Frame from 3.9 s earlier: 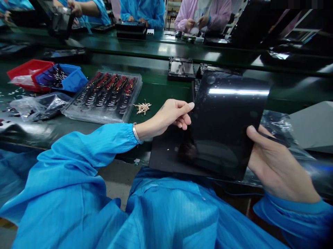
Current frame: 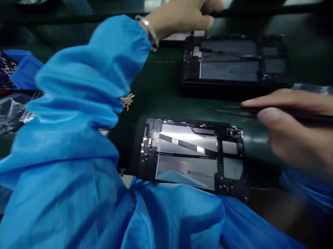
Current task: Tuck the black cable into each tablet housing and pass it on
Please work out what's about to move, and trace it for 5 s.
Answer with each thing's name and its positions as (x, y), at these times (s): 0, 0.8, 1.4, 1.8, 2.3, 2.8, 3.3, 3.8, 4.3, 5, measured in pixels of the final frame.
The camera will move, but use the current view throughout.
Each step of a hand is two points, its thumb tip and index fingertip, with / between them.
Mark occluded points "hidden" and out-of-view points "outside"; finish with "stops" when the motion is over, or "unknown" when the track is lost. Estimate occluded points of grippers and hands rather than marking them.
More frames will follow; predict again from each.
open black tablet housing: (191, 156) (191, 156) (191, 156) (191, 156) (191, 156) (191, 156) (191, 156) (190, 133) hidden (248, 109)
black tweezers: (276, 115) (234, 122) (232, 122) (232, 122) (234, 120) (240, 112) (276, 98) (235, 169) hidden (320, 148)
left hand: (209, 27)/(217, 18) (174, 119)/(182, 122) (173, 123)/(182, 128) (173, 125)/(183, 129) (173, 131)/(188, 131) (179, 126)/(192, 123) (192, 129)/(195, 121) (199, 107)/(190, 109) (229, 48)/(198, 79) (197, 79)/(172, 105)
right hand: (243, 107)/(233, 108) (211, 122)/(209, 122) (212, 121)/(209, 121) (211, 122)/(208, 121) (216, 119)/(213, 119) (220, 109)/(217, 110) (281, 82)/(236, 103) (211, 179)/(200, 168) (318, 123)/outside (271, 121)/(277, 105)

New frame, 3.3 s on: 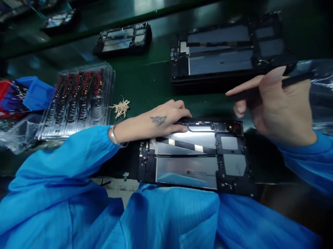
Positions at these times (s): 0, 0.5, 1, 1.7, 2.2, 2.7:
open black tablet housing: (194, 156) (188, 132) hidden (234, 104) (225, 107) (175, 150)
black tweezers: (271, 86) (234, 167) hidden (321, 138) (309, 139) (232, 213)
left hand: (188, 128)/(192, 119) (190, 105)/(183, 108) (184, 52)/(174, 82) (174, 81)/(158, 109) (178, 82)/(160, 109) (173, 113)/(172, 98)
right hand: (271, 68)/(229, 96) (212, 178)/(196, 168) unknown

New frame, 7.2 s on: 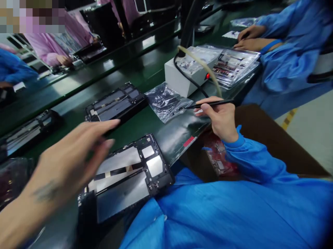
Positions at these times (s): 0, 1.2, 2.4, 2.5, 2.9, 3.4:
black tweezers: (209, 104) (322, 103) (111, 139) (111, 140) (109, 142) (108, 144)
left hand: (106, 141)/(115, 123) (267, 87)/(272, 89) (93, 177)/(100, 173) stops
right hand: (201, 103)/(198, 103) outside/(318, 107) (108, 148)/(112, 148) (107, 148)/(112, 148) (106, 151)/(110, 152) (105, 151)/(107, 154)

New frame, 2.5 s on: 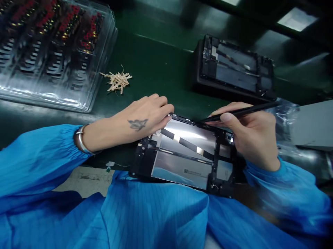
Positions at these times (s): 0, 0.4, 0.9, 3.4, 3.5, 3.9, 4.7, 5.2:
black tweezers: (239, 112) (237, 114) (237, 115) hidden hidden (216, 111) (207, 117) (216, 105)
thin black cable strip: hidden hidden hidden hidden hidden (190, 98) (181, 103) (188, 92)
beige backing strip: hidden hidden hidden hidden hidden (192, 87) (173, 91) (124, 77)
left hand: (167, 118)/(165, 117) (167, 118)/(166, 117) (167, 118)/(166, 118) (58, 0)/(77, 7) (126, 41)/(139, 49) (190, 148)/(194, 142) (159, 89)/(153, 96) (102, 74)/(116, 75)

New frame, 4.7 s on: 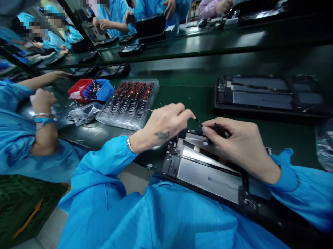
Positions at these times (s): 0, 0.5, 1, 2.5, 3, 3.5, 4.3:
black tweezers: (220, 131) (225, 122) (224, 125) (251, 131) (250, 134) (249, 137) (249, 131)
thin black cable strip: (198, 122) (202, 115) (201, 117) (216, 130) (148, 162) (163, 149) (203, 114)
beige backing strip: (193, 116) (162, 110) hidden hidden hidden hidden hidden
left hand: (183, 115)/(179, 119) (152, 110)/(158, 109) (211, 113)/(212, 119) (209, 119)/(206, 126) (145, 168)/(149, 167) (184, 160)/(176, 149) (208, 122)/(207, 123)
right hand: (204, 128)/(201, 130) (203, 125)/(203, 129) (203, 125)/(203, 129) (221, 127)/(220, 131) unknown

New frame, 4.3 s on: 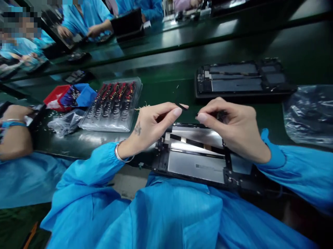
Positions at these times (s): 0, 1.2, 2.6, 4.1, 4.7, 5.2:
open black tablet housing: (200, 156) (200, 156) (200, 156) (199, 153) (206, 144) hidden
black tweezers: (223, 116) (242, 131) (242, 131) (220, 186) (224, 179) hidden
left hand: (185, 113)/(187, 115) (189, 136)/(195, 133) (189, 135)/(200, 130) (208, 123)/(202, 128) (207, 115)/(214, 109) (225, 111)/(195, 109)
right hand: (197, 117)/(199, 122) (226, 132)/(225, 135) (224, 131)/(226, 135) (250, 220)/(197, 161) (210, 183)/(194, 176) unknown

